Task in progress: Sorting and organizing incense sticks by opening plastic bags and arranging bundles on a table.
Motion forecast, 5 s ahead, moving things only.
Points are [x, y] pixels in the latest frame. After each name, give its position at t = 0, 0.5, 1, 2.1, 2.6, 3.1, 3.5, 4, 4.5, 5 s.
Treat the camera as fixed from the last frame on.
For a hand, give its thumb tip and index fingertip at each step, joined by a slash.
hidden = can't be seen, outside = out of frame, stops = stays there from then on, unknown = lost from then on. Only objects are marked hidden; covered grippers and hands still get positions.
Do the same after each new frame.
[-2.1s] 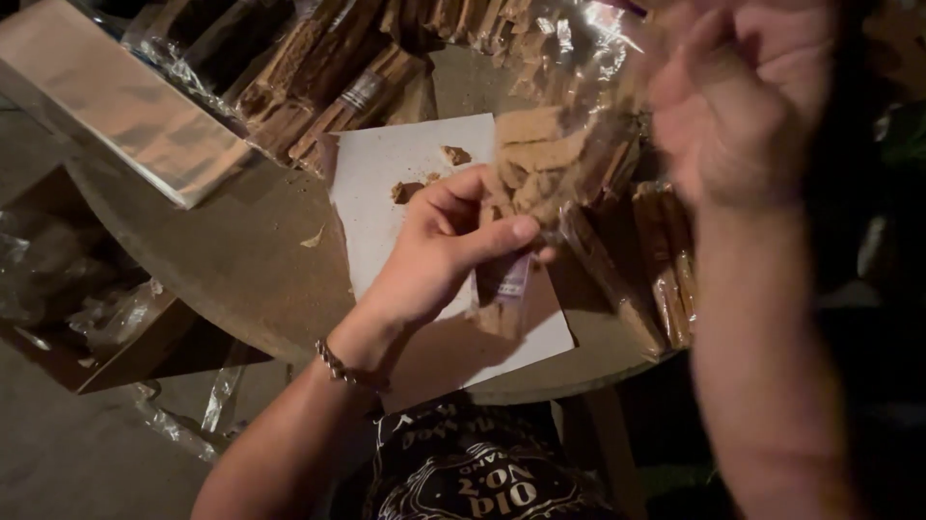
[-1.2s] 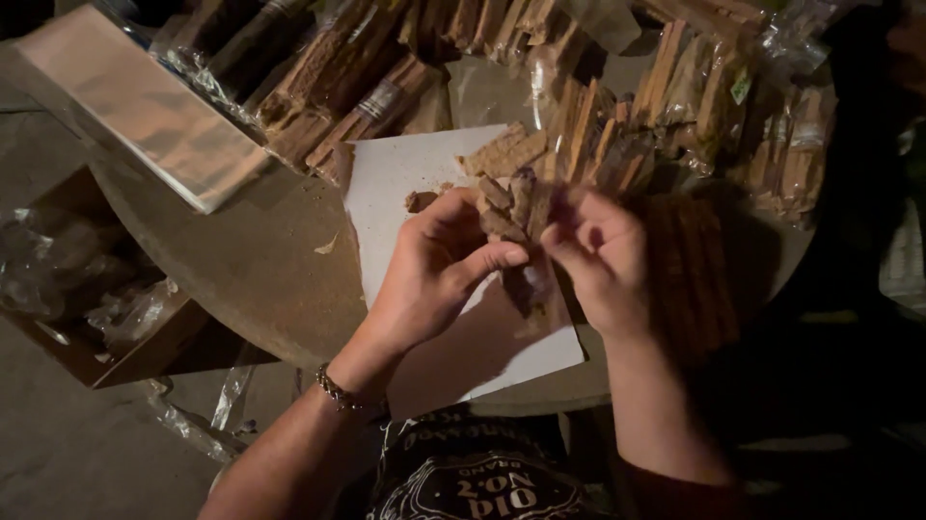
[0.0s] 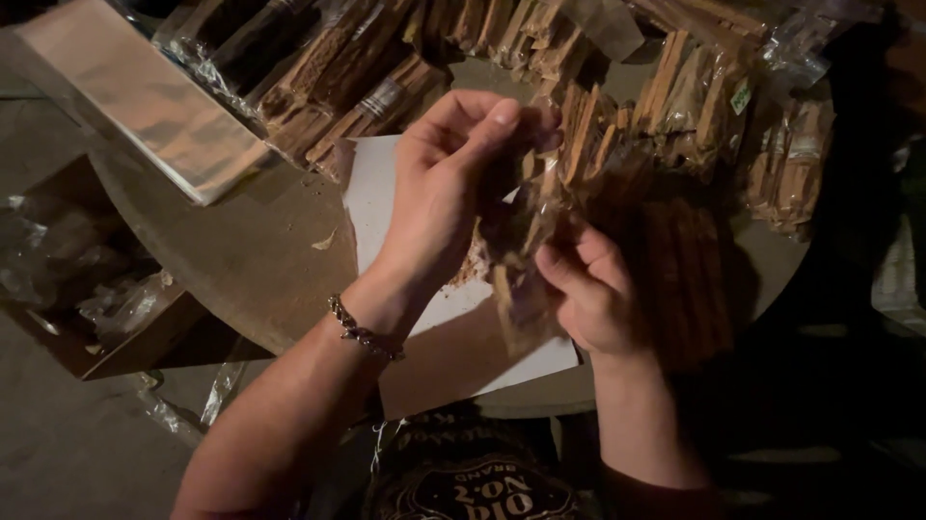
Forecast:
clear plastic bag: [524, 238] [524, 228] [542, 169] [534, 219] [564, 146] [561, 164] [547, 142] [512, 155] [492, 180] [476, 214]
purple label: hidden hidden hidden [550, 280] hidden hidden hidden hidden [514, 263] [513, 269]
bunch of broken incense pieces: [514, 202] [508, 193] [526, 140] [513, 163] [564, 83] [559, 146] [545, 98] [494, 119] [479, 148] [446, 173]
left hand: [511, 110]/[518, 117] [497, 101]/[501, 108] [519, 179]/[491, 109] [542, 89]/[521, 118] [540, 19]/outside [593, 74]/[602, 72] outside/[523, 12] [468, 20]/outside [482, 32]/[485, 40] [474, 204]/[455, 189]
right hand: [542, 250]/[523, 213] [534, 252]/[545, 245] [584, 209]/[585, 202] [551, 259]/[521, 218] [562, 190]/[588, 144] [592, 100]/[585, 88] [641, 160]/[540, 132] [526, 243]/[497, 160] [498, 248]/[476, 239] [501, 241]/[470, 234]

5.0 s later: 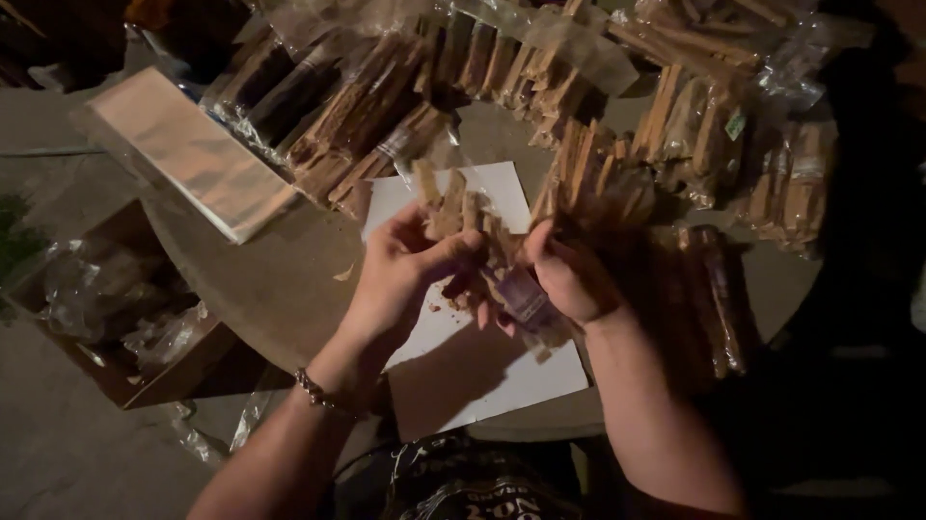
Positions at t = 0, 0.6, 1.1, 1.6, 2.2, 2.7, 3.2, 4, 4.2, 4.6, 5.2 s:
clear plastic bag: [485, 246] [435, 287] [429, 293] [431, 297] [427, 317] [485, 240] [468, 170] [520, 203] [521, 210] [504, 252] [507, 218]
purple label: [521, 296] [488, 308] [465, 316] [474, 321] hidden hidden hidden [563, 176] [558, 168] [550, 245] [546, 176]
bunch of broken incense pieces: [456, 209] [389, 270] [384, 280] [386, 280] [393, 303] [472, 242] [478, 157] [461, 226] [469, 231] [461, 254] [468, 221]
left hand: [482, 236]/[465, 223] [432, 287]/[396, 267] [418, 296]/[384, 273] [419, 295]/[383, 263] [433, 344]/[404, 303] [459, 209]/[465, 200] [465, 97]/[464, 105] [398, 216]/[403, 223] [411, 233]/[418, 240] [410, 239]/[417, 254] [419, 196]/[430, 192]
right hand: [508, 270]/[480, 264] [470, 321]/[456, 286] [485, 317]/[460, 296] [477, 343]/[462, 277] [450, 376]/[476, 301] [484, 287]/[500, 250] [486, 301]/[542, 193] [638, 132]/[620, 138] [622, 69]/[626, 97] [634, 78]/[560, 97] [600, 179]/[554, 166]

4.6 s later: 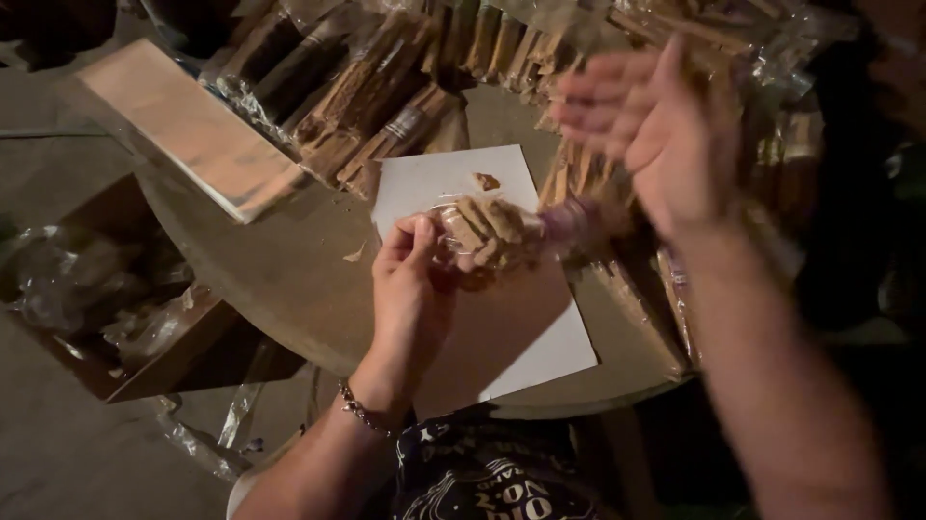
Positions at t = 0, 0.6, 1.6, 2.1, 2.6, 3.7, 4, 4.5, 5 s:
clear plastic bag: [521, 231] [537, 192] [564, 134] [567, 126] [569, 118] [531, 193] [528, 196] [546, 252] [512, 210]
purple label: [567, 224] [577, 150] [574, 108] [585, 91] [596, 72] [595, 172] [603, 169] [571, 236] [528, 196]
bunch of broken incense pieces: [485, 231] [507, 192] [510, 175] stops
left hand: [426, 218]/[433, 233] [450, 169]/[459, 166] [457, 120]/[450, 86] [563, 173]/[526, 88] [571, 167]/[564, 153] [394, 254]/[411, 254] [319, 252]/[347, 254] [526, 266]/[530, 217] [512, 253]/[521, 258]
right hand: [677, 50]/[592, 71] [624, 156]/[574, 145] [598, 31]/[575, 36] unknown

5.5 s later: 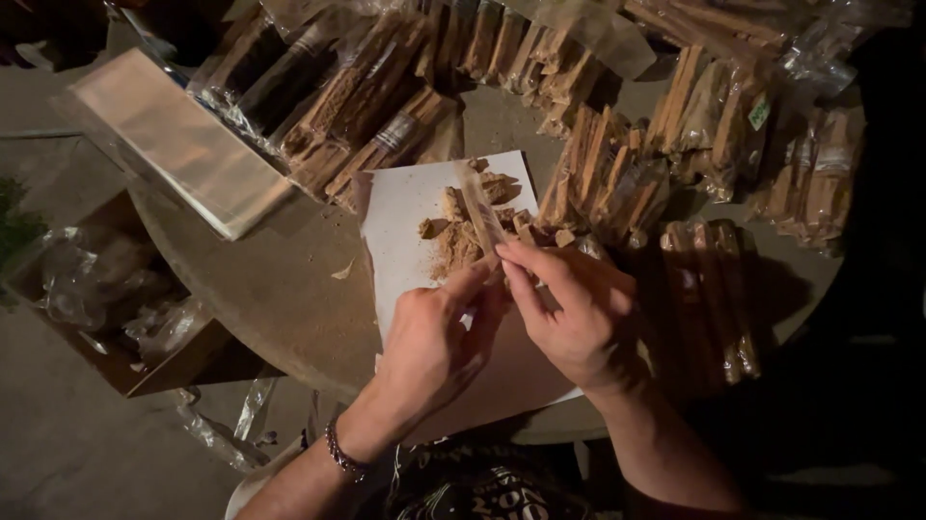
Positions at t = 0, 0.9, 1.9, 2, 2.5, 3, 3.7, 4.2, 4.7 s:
clear plastic bag: [485, 231] [495, 237] [510, 259] [512, 260] [508, 261] stops
purple label: [492, 231] hidden [528, 252] [529, 253] [531, 247] [533, 247] [538, 240] [542, 237] [549, 230]
left hand: [507, 298]/[521, 269] [501, 312]/[516, 272] [497, 314]/[513, 286] [496, 313]/[511, 281] [493, 313]/[507, 272] [483, 317]/[501, 271] [474, 321]/[490, 276] [476, 327]/[491, 280] [472, 334]/[486, 285]
right hand: [497, 256]/[504, 240] [499, 272]/[508, 254] [535, 245]/[537, 258] [537, 245]/[540, 256] [541, 228]/[547, 242] [541, 218]/[547, 233] [551, 207]/[555, 225] [558, 200]/[560, 217] [572, 195]/[576, 212]

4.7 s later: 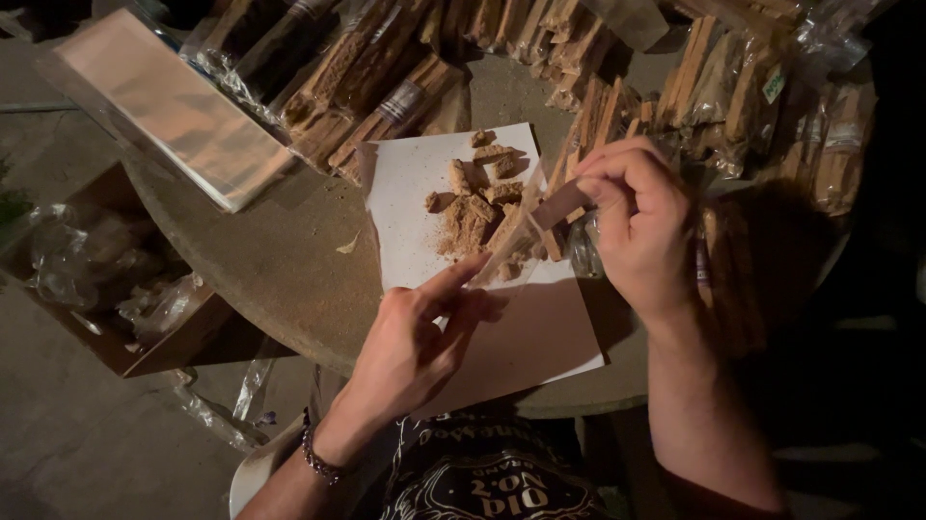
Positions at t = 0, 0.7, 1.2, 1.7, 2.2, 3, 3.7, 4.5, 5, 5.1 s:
clear plastic bag: [514, 238] [509, 246] [525, 265] [520, 300] [501, 354] [365, 292] [311, 272] stops
purple label: [560, 204] [601, 151] [623, 352] [572, 382] [562, 464] [572, 448] [496, 428] [500, 498] [353, 380] [332, 357]
left hand: [482, 308]/[495, 259] [467, 320]/[489, 267] [469, 319]/[487, 266] [462, 327]/[474, 289] [387, 376]/[401, 350] [290, 253]/[334, 244] [445, 452]/[457, 462] [491, 461]/[508, 439] [317, 374]/[330, 380] [296, 362]/[315, 366]
right hand: [585, 166]/[588, 185] [639, 138]/[633, 152] [655, 358]/[618, 348] [605, 352]/[601, 362] [593, 441]/[593, 443] [585, 436]/[589, 442] [525, 430]/[540, 387] [536, 454]/[507, 388] [480, 384]/[469, 347] [463, 401]/[454, 359]

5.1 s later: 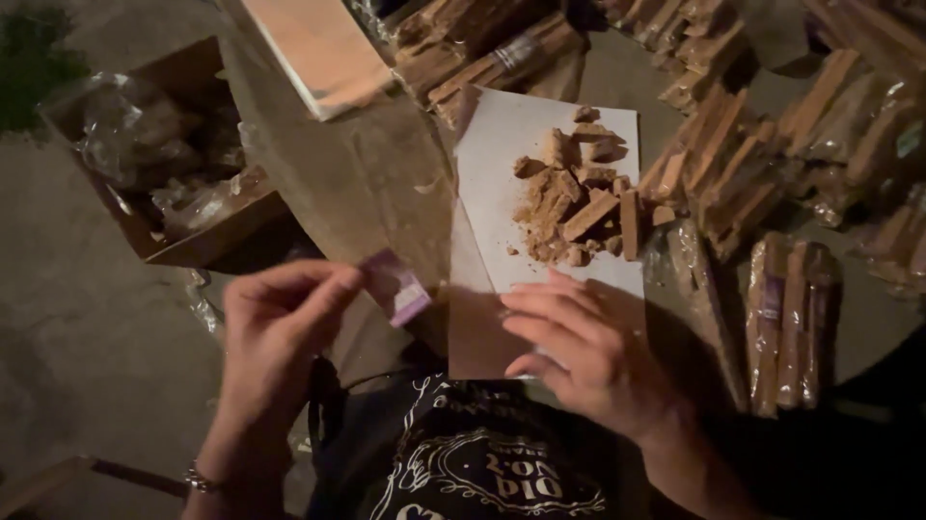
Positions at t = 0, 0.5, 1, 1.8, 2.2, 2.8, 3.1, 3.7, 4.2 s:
clear plastic bag: [405, 220] [405, 220] [405, 220] [405, 220] [405, 220] [405, 220] [405, 220] [553, 398] [588, 349]
purple label: [395, 286] [455, 295] [447, 288] [453, 290] [457, 291] [464, 294] [467, 296] hidden hidden
left hand: [362, 280]/[376, 290] [433, 277]/[444, 300] [428, 271]/[436, 296] [453, 390]/[455, 265] [443, 397]/[452, 267] [458, 371]/[462, 268] [442, 345]/[457, 272] [509, 438]/[527, 417] [583, 369]/[566, 277]
right hand: [507, 366]/[509, 323] [492, 396]/[509, 290] [449, 413]/[458, 288] [446, 403]/[452, 290] [453, 394]/[457, 300] [454, 416]/[463, 319] [481, 426]/[484, 321] [544, 279]/[483, 269] [618, 305]/[605, 297]

